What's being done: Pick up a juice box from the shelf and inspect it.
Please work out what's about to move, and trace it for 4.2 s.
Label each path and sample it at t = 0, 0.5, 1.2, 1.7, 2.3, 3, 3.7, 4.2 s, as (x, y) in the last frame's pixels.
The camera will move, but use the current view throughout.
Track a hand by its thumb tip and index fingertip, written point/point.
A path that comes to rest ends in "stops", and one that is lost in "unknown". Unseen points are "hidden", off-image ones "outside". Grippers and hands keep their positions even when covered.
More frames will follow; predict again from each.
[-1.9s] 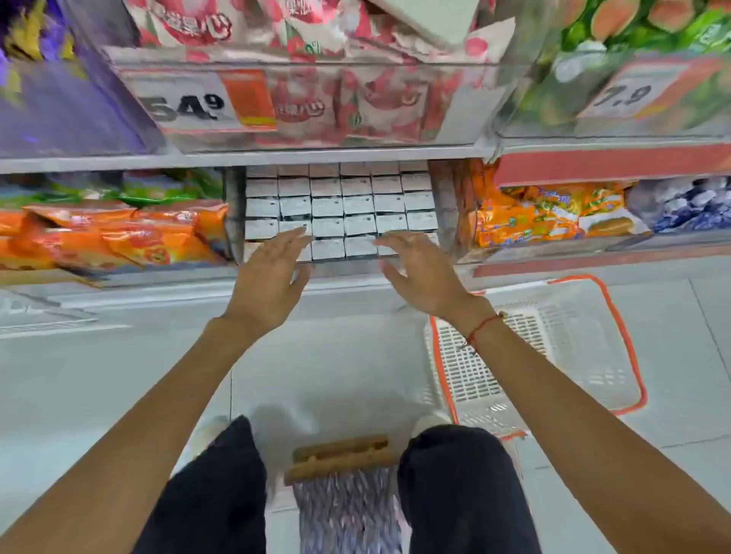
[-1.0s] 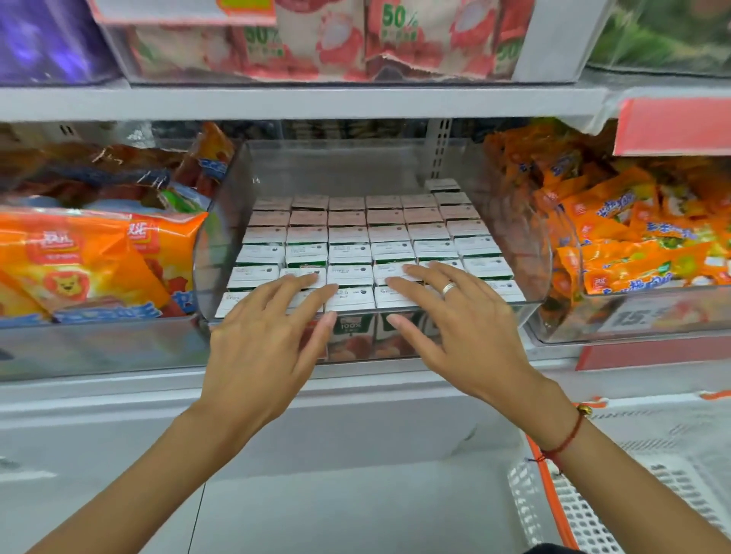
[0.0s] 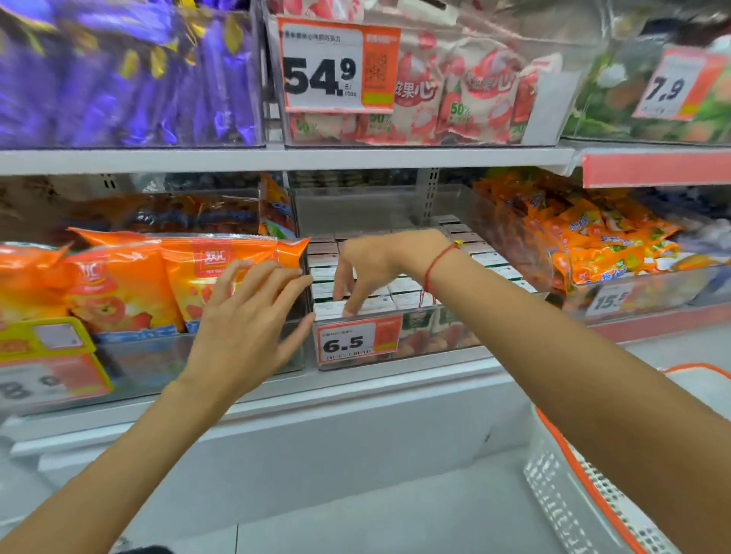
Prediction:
small apple juice box: (331, 311) (329, 300) (422, 369) (421, 397) (428, 379) (406, 411) (432, 379) (431, 390)
left hand: (306, 313)/(292, 280) (300, 311)/(292, 277) (419, 363)/(427, 353) (414, 380)/(427, 385) (419, 357)/(437, 357) (416, 391)/(407, 390) (432, 368)/(428, 350) (426, 390)/(429, 350)
right hand: (339, 315)/(333, 301) (329, 307)/(329, 288) (423, 317)/(413, 316) (439, 357)/(418, 354) (441, 420)/(438, 351) (430, 395)/(423, 381) (415, 409)/(440, 360) (442, 400)/(436, 353)

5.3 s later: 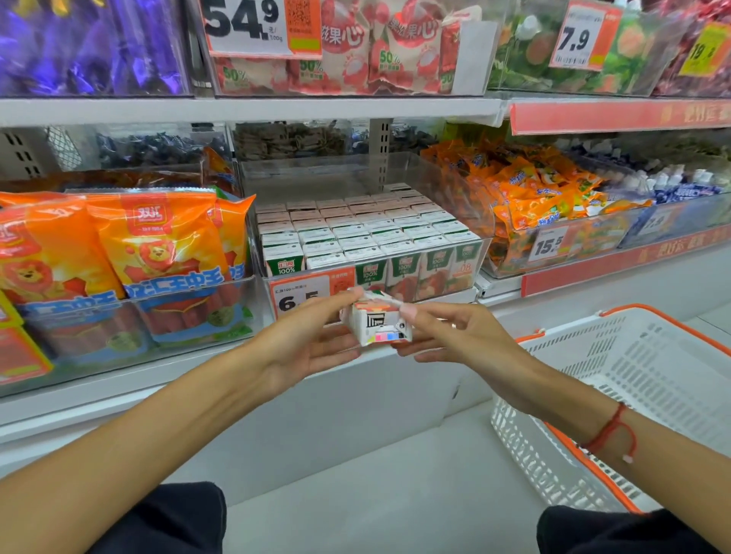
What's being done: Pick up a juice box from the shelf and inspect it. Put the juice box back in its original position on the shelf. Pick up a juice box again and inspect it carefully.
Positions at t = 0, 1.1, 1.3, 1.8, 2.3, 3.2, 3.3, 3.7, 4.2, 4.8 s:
small apple juice box: (378, 320) (381, 330) (375, 303) (275, 244) (295, 253) (285, 270) stops
small apple juice box: (284, 259) (284, 259) (284, 259) (284, 259) (284, 259) (284, 259) (284, 259) (285, 255) (324, 225) (382, 349)
left hand: (368, 294)/(365, 300) (371, 308)/(384, 316) (367, 304)/(364, 270) (282, 257)/(291, 203) (297, 264)/(296, 234) (254, 290)/(253, 255) (252, 286)/(253, 258) (256, 288)/(251, 257) (255, 273)/(252, 256) (380, 332)/(380, 320)
right hand: (406, 314)/(389, 309) (383, 363)/(388, 324) (369, 338)/(385, 293) (350, 285)/(346, 247) (358, 294)/(347, 250) (283, 253)/(279, 240) (288, 259)/(282, 246) (278, 262)/(275, 246) (337, 198)/(330, 186) (379, 303)/(369, 300)

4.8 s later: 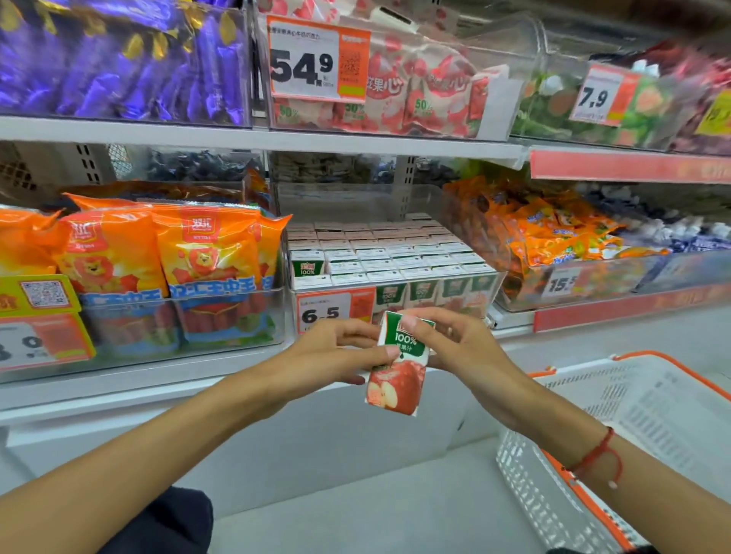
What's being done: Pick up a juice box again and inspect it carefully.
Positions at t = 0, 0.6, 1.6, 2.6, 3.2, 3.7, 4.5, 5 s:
small apple juice box: (400, 363) (386, 340) (389, 363) (385, 344) (382, 333) (392, 336) (376, 343) (381, 356)
left hand: (399, 347)/(399, 336) (378, 326)/(380, 325) (391, 345)/(400, 328) (372, 326)/(386, 318) (398, 347)/(384, 301) (405, 368)/(401, 306) (372, 310)/(372, 318) (379, 325)/(373, 337)
right hand: (401, 320)/(391, 316) (398, 364)/(389, 322) (402, 347)/(391, 338) (399, 348)/(386, 336) (403, 350)/(397, 329) (411, 327)/(408, 320) (394, 343)/(382, 313) (402, 340)/(388, 329)

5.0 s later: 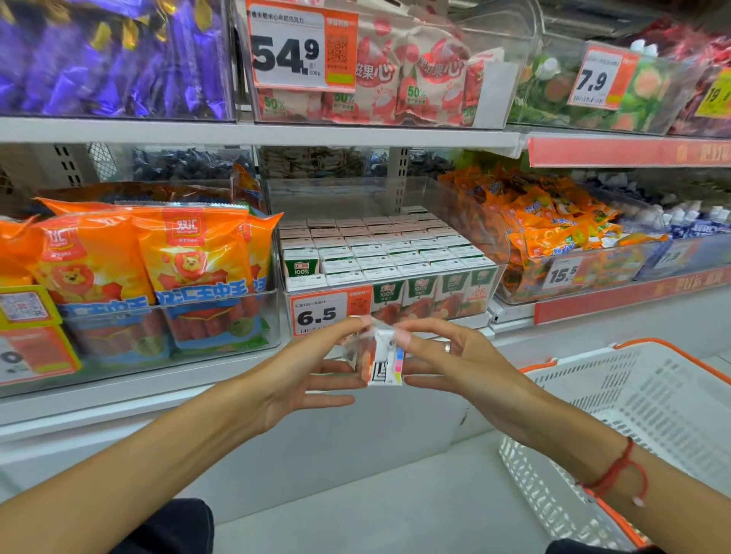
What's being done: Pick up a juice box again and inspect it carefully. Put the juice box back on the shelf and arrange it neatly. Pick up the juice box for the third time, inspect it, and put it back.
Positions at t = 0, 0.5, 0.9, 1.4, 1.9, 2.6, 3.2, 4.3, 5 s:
small apple juice box: (378, 355) (399, 324) (369, 317) (322, 223) (298, 233) (301, 267) stops
small apple juice box: (302, 263) (302, 263) (302, 263) (302, 263) (302, 263) (302, 263) (302, 263) (391, 315) (387, 357)
left hand: (375, 323)/(369, 335) (399, 340)/(374, 304) (377, 320)/(371, 279) (273, 267)/(261, 231) (282, 273)/(256, 237) (282, 273)/(257, 236) (283, 273)/(260, 236) (344, 261)/(340, 225) (382, 347)/(387, 336)
right hand: (400, 339)/(385, 327) (387, 362)/(403, 296) (381, 325)/(377, 279) (334, 229)/(331, 198) (306, 229)/(307, 206) (312, 266)/(299, 259) (299, 260)/(295, 250) (400, 273)/(388, 270) (408, 314)/(384, 327)

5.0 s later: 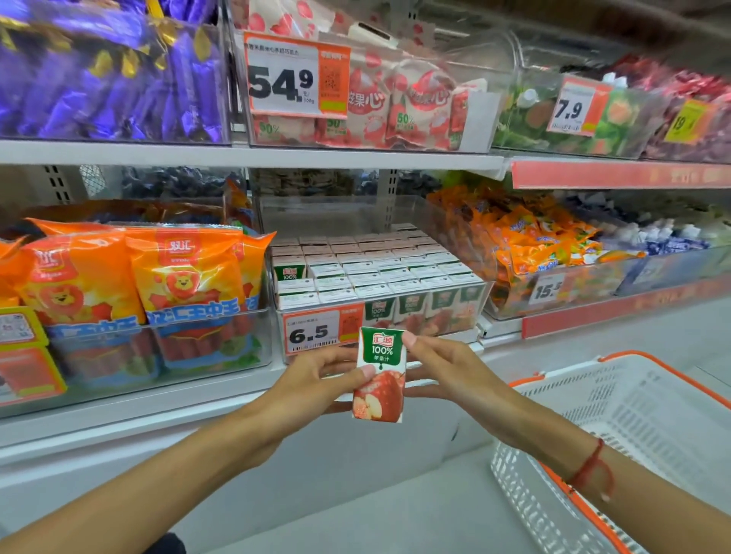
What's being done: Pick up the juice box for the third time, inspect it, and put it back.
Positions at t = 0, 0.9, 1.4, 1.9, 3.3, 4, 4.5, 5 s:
small apple juice box: (380, 375) (377, 371) (369, 353) (371, 366) (378, 351) (382, 365) (380, 361) (383, 344)
left hand: (375, 365)/(380, 353) (381, 342)/(384, 339) (369, 324)/(382, 329) (365, 353)/(365, 342) (396, 381)/(384, 327) (367, 333)/(365, 371) (374, 347)/(358, 332) (382, 344)/(371, 339)
right hand: (400, 332)/(378, 345) (389, 351)/(388, 353) (377, 382)/(364, 361) (384, 365)/(380, 352) (403, 337)/(392, 344) (402, 339)/(381, 356) (392, 374)/(376, 357) (369, 385)/(393, 328)

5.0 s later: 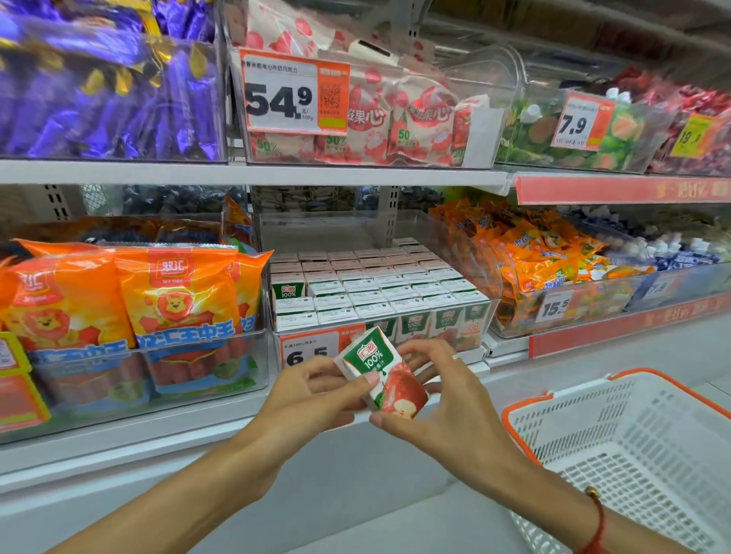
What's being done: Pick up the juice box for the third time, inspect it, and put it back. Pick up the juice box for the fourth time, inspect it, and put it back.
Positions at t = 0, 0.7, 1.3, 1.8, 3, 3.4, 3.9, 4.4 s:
small apple juice box: (383, 374) (398, 372) (341, 263) (284, 267) (289, 290) stops
small apple juice box: (288, 286) (288, 286) (288, 286) (288, 286) (288, 286) (283, 258) (362, 344) (388, 394)
left hand: (381, 374)/(370, 366) (379, 393)/(387, 353) (257, 309)/(234, 263) (252, 305)/(230, 269) (253, 307)/(233, 266) (251, 305)/(232, 263) (276, 300)/(272, 272) (383, 389)/(383, 373)
right hand: (368, 418)/(393, 356) (406, 395)/(394, 343) (352, 270)/(359, 238) (286, 267)/(276, 243) (282, 285)/(280, 276) (281, 257)/(282, 240) (379, 305)/(364, 299) (400, 351)/(394, 344)

